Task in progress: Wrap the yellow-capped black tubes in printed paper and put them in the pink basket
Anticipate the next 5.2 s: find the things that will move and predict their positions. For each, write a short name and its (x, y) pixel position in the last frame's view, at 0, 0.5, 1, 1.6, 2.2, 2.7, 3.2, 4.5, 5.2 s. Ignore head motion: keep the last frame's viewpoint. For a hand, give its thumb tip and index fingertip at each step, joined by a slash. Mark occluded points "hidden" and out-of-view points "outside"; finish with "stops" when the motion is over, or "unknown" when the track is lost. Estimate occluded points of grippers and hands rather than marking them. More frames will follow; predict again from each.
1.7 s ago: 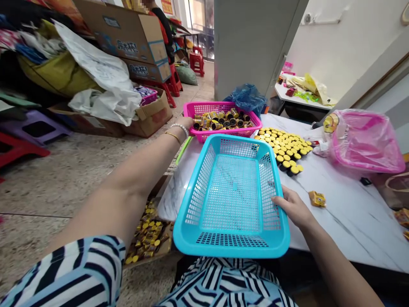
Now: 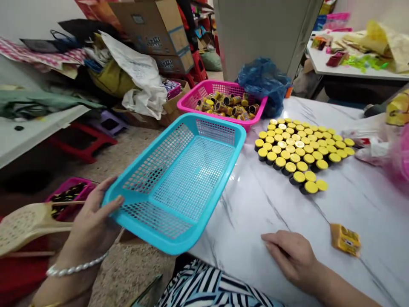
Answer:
turquoise perforated basket: (182, 175) (174, 185) (164, 198) (178, 184) hidden hidden (175, 161) stops
stack of yellow printed wrappers: (346, 240) hidden hidden hidden (338, 236) (325, 207) (315, 183) (271, 218) (266, 212)
right hand: (271, 246)/(262, 240) (257, 178)/(250, 171) (222, 122)/(227, 121) (228, 121)/(235, 118) (341, 241)/(336, 227) (319, 242)/(317, 229) (311, 197)/(313, 186) (276, 233)/(274, 217) (265, 217)/(272, 212)

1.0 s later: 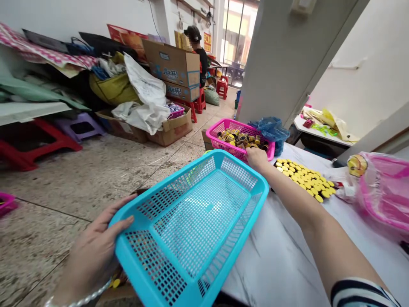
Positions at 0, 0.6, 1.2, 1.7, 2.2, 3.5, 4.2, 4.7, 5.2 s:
turquoise perforated basket: (198, 220) (208, 206) hidden hidden (210, 184) stops
stack of yellow printed wrappers: hidden hidden (344, 259) (329, 233) (318, 212) (293, 244) (285, 239) (310, 243) (305, 238)
left hand: (144, 216)/(137, 197) (167, 185)/(166, 170) unknown
right hand: (246, 154)/(248, 154) (252, 154)/(254, 152) (352, 257)/(345, 247) (338, 260)/(333, 249) (321, 223)/(319, 213) (310, 251)/(300, 239) (295, 239)/(297, 235) (319, 242)/(314, 241) (319, 251)/(307, 236)

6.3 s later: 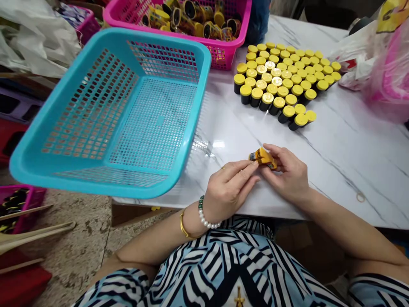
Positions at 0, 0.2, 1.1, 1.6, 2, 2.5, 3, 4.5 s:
stack of yellow printed wrappers: (265, 159) (264, 159) (257, 166) (260, 164) (258, 162) (258, 161) (252, 164) (333, 152)
left hand: (256, 179)/(261, 165) (256, 178)/(258, 168) (254, 169)/(251, 169) (251, 171)/(251, 164) (251, 176)/(255, 168) (252, 176)/(253, 164) (255, 171)/(254, 169) (250, 164)/(241, 165)
right hand: (264, 164)/(263, 147) (264, 164)/(261, 150) (254, 179)/(250, 152) (256, 171)/(255, 150) (257, 171)/(255, 149) (256, 170)/(255, 148) (252, 179)/(247, 153) (330, 160)/(344, 132)

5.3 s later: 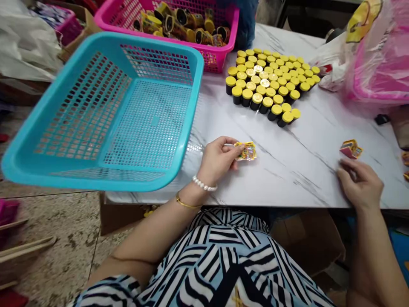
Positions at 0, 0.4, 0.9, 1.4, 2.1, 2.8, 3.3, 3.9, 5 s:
yellow-capped black tube: (286, 119) (286, 119) (286, 119) (286, 119) (286, 119) (286, 119) (286, 119) (286, 119) (271, 120)
left hand: (248, 147)/(240, 149) (244, 167)/(238, 149) (241, 160)/(243, 148) (244, 154)/(237, 152) (233, 141)/(232, 151) (242, 154)/(239, 158) (235, 147)/(231, 151) (241, 151)/(240, 151) (242, 153)/(238, 151)
right hand: (335, 172)/(338, 165) (265, 155)/(260, 140) (259, 150)/(257, 140) (255, 159)/(248, 154) (246, 133)/(252, 148) (250, 145)/(249, 155) (247, 148)/(249, 152) (243, 154)/(246, 157) (271, 125)/(280, 109)

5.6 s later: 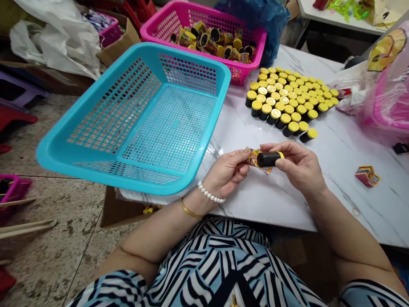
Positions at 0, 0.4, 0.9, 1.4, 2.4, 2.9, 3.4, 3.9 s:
single yellow printed wrapper: (258, 159) (254, 159) (259, 159) (250, 165) stops
yellow-capped black tube: (270, 159) (268, 162) (265, 160) (251, 166) (253, 168) (249, 168) stops
left hand: (254, 147)/(250, 156) (252, 151)/(249, 156) (253, 154)/(251, 152) (263, 171)/(259, 161) (256, 160)/(255, 168) (258, 155)/(254, 170) (256, 153)/(253, 172) (254, 154)/(249, 169)
right hand: (274, 163)/(273, 153) (265, 170)/(275, 159) (263, 171)/(272, 156) (265, 172)/(259, 159) (261, 171)/(262, 166) (258, 174)/(259, 170) (254, 177)/(253, 171) (256, 175)/(255, 176)

